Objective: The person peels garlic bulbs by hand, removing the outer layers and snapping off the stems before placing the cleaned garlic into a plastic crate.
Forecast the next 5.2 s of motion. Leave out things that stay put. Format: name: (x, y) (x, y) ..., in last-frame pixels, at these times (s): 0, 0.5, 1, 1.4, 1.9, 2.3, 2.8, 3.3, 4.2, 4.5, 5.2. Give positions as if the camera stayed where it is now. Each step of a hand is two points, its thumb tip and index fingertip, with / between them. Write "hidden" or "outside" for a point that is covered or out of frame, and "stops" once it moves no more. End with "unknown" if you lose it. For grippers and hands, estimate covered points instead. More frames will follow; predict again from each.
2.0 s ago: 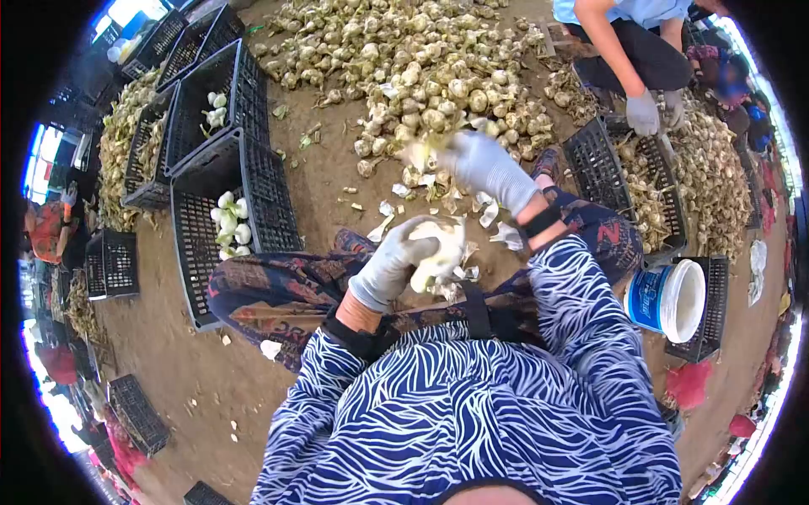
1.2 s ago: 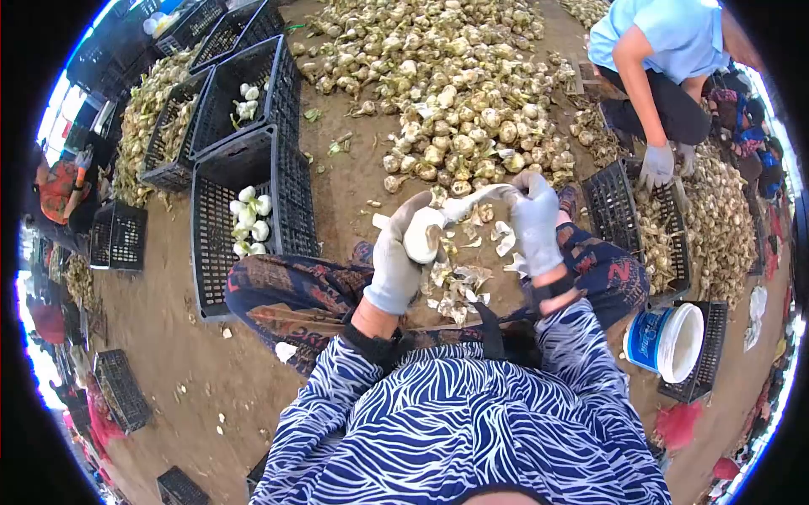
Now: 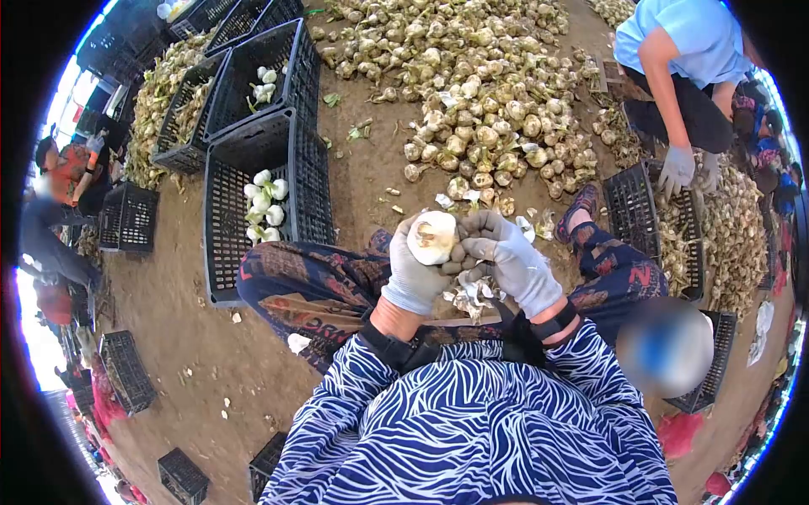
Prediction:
garlic bulb: (432, 237) (445, 228) (453, 228) (438, 231) (439, 233) (432, 237) (431, 236) (428, 231) (445, 232) (438, 228) (421, 234)
left hand: (417, 215)/(452, 218) (420, 202)/(453, 197) (426, 206)/(458, 206) (418, 209)/(448, 209) (416, 211)/(449, 216) (410, 213)/(447, 211) (411, 212)/(441, 213) (405, 208)/(438, 206) (424, 213)/(453, 208) (416, 208)/(449, 204) (408, 216)/(437, 213)
right hand: (468, 236)/(465, 233) (443, 234)/(465, 212) (471, 222)/(474, 215) (490, 219)/(476, 213) (480, 221)/(471, 210) (462, 240)/(454, 211) (461, 212)/(453, 212) (452, 226)/(453, 210) (453, 239)/(452, 213) (476, 236)/(459, 205) (469, 219)/(449, 223)

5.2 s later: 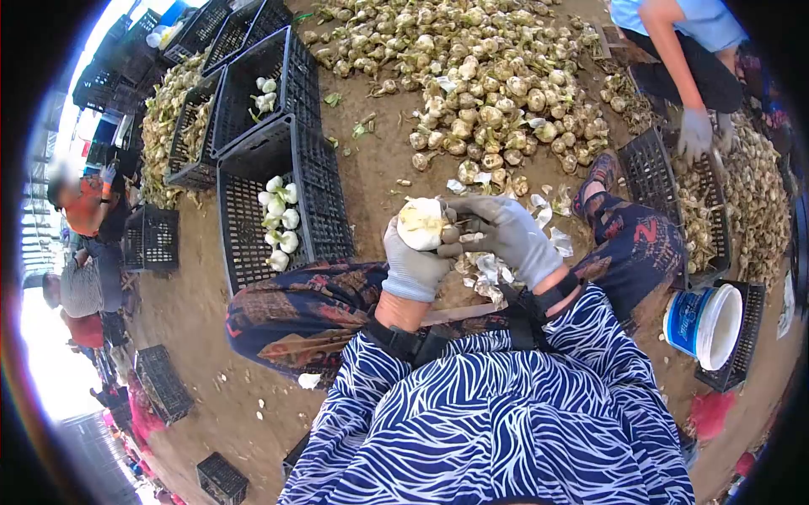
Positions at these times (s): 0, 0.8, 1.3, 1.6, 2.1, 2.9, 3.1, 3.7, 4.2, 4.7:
garlic bulb: (421, 223) (463, 226) (464, 211) (426, 198) (288, 173) hidden hidden hidden hidden hidden
garlic bulb with green stem: hidden hidden hidden hidden hidden (471, 170) (486, 194) (502, 200) (490, 211) (486, 208)
left hand: (407, 206)/(434, 201) (443, 207)/(464, 206) (452, 195)/(479, 191) (408, 191)/(427, 180) (271, 179)/(278, 163) (469, 171)/(455, 160) (489, 199)/(481, 181) (507, 219)/(492, 169) (501, 226)/(483, 181) (457, 178)/(499, 194)
right hand: (467, 203)/(451, 210) (484, 213)/(463, 207) (506, 195)/(485, 185) (529, 208)/(513, 202) (500, 203)/(488, 206) (537, 188)/(521, 189) (534, 186)/(520, 186) (508, 183)/(504, 189) (518, 213)/(505, 198) (522, 215)/(507, 206)

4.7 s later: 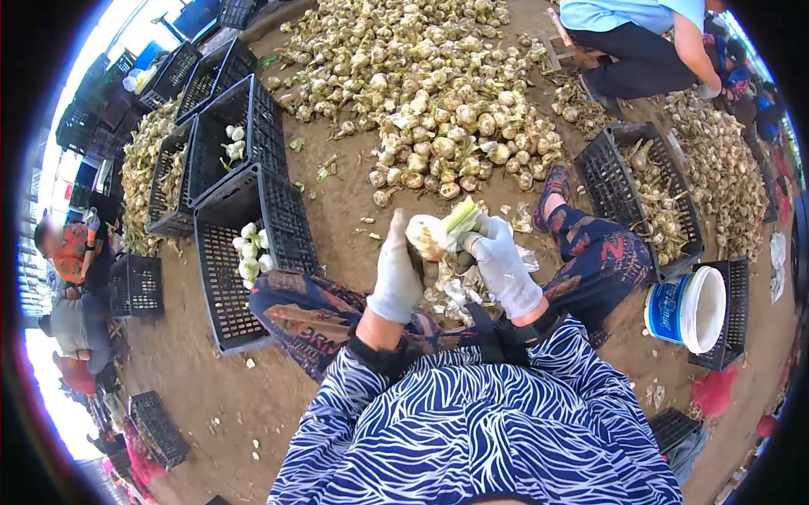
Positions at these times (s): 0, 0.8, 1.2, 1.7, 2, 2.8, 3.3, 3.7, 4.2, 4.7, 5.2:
garlic bulb with green stem: (429, 236) (422, 256) (426, 264) (421, 247) (422, 249) (416, 258) (409, 241) (408, 237) (420, 233) (412, 246) (414, 261)
left hand: (397, 213)/(439, 221) (400, 237)/(431, 245) (400, 229)/(431, 255) (405, 234)/(420, 232) (412, 240)/(415, 230) (393, 225)/(425, 240) (394, 238)/(406, 223) (412, 242)/(406, 222) (430, 253)/(415, 205) (432, 266)/(415, 222) (424, 284)/(427, 237)
right hand: (464, 238)/(449, 232) (478, 209)/(490, 176) (423, 261)/(429, 238) (448, 254)/(440, 235) (448, 260)/(444, 242) (433, 237)/(435, 230) (434, 232)/(431, 236) (430, 236)/(429, 221) (444, 217)/(440, 217) (439, 227)/(444, 207) (445, 243)/(437, 242)

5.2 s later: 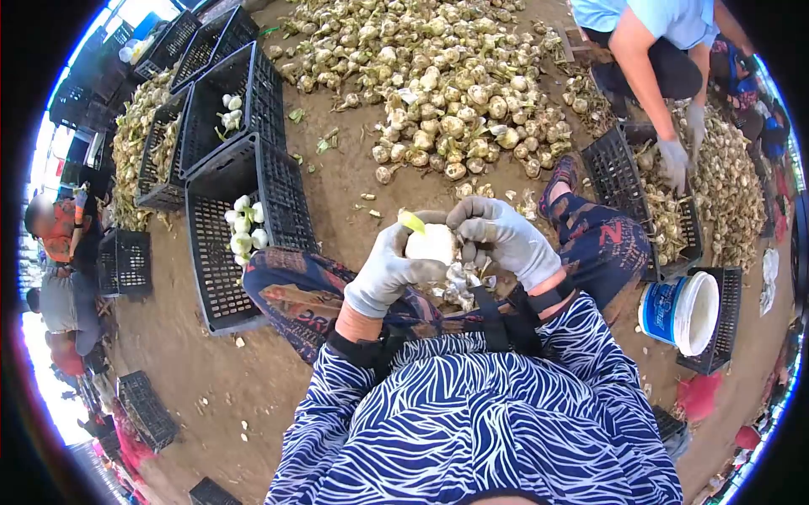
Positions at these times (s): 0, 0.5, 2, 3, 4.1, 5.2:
garlic bulb with green stem: (431, 245) (432, 236) (422, 214) (418, 213) (431, 226) (427, 228)
left hand: (442, 271)/(444, 220) (451, 255)/(431, 210) (424, 212)/(404, 191) (431, 225)/(404, 191) (410, 218)/(432, 212) (389, 211)/(424, 203)
right hand: (466, 228)/(455, 226) (458, 238)/(456, 229) (452, 237)/(445, 228) (449, 231)/(443, 225) (471, 214)/(472, 214) (458, 241)/(456, 225)

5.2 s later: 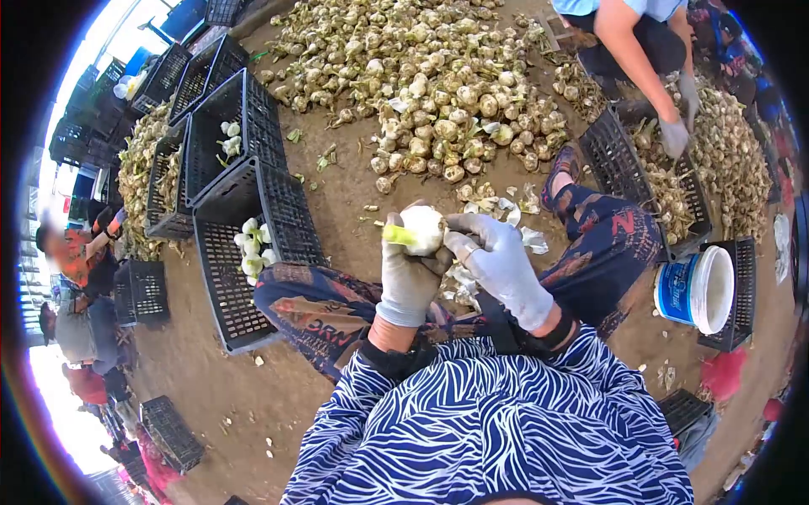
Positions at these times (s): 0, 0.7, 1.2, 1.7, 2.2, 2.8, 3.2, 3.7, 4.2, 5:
garlic bulb with green stem: (421, 230) (416, 231) (437, 233) (430, 239) (402, 246) (412, 240) (406, 246) (409, 250) (381, 228) (406, 236)
left hand: (383, 217)/(417, 206) (386, 221)/(412, 211) (416, 223)/(428, 212) (391, 229)/(422, 222) (388, 227)/(410, 229) (399, 243)/(417, 223) (405, 269)/(413, 236) (407, 250)/(395, 222) (360, 221)/(388, 213) (387, 241)/(391, 211)
right hand: (452, 239)/(450, 224) (435, 238)/(431, 224) (459, 202)/(454, 199) (458, 188)/(451, 179) (418, 229)/(403, 219) (405, 190)/(410, 199) (394, 193)/(397, 198) (416, 222)/(398, 232) (404, 232)/(398, 222) (406, 234)/(408, 212)

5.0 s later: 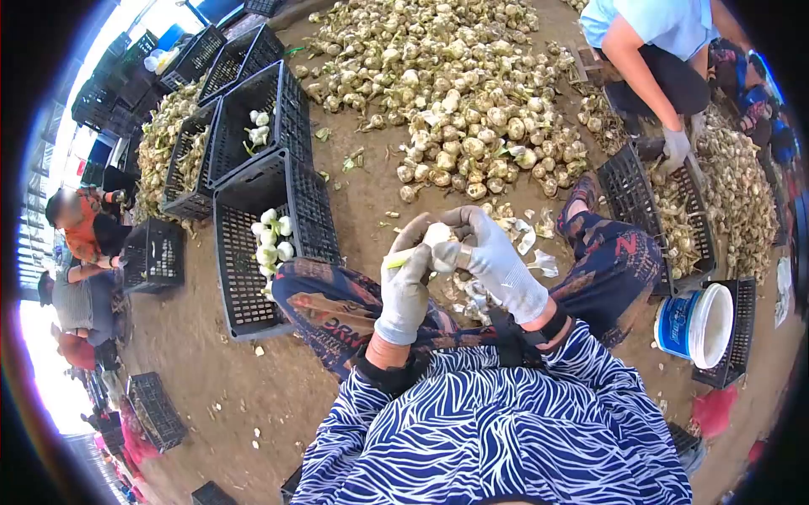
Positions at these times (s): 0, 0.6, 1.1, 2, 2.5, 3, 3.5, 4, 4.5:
garlic bulb with green stem: (439, 244) (432, 244) (422, 237) (386, 236) (256, 239) hidden hidden hidden hidden
garlic bulb with brownish skin: hidden hidden hidden hidden hidden hidden (470, 155) (465, 207) (458, 238)
left hand: (421, 246)/(425, 219) (436, 245)/(423, 223) (421, 236)/(412, 216) (371, 222)/(392, 199) (233, 233)/(239, 223) (409, 140)/(410, 141) (474, 166)/(466, 143) (440, 196)/(462, 199) (482, 252)/(445, 214)
right hand: (443, 242)/(442, 222) (455, 253)/(453, 234) (448, 248)/(448, 226) (419, 246)/(413, 210) (463, 252)/(449, 211) (555, 120)/(543, 118) (590, 130)/(579, 128) (467, 206)/(477, 186) (487, 228)/(474, 212)

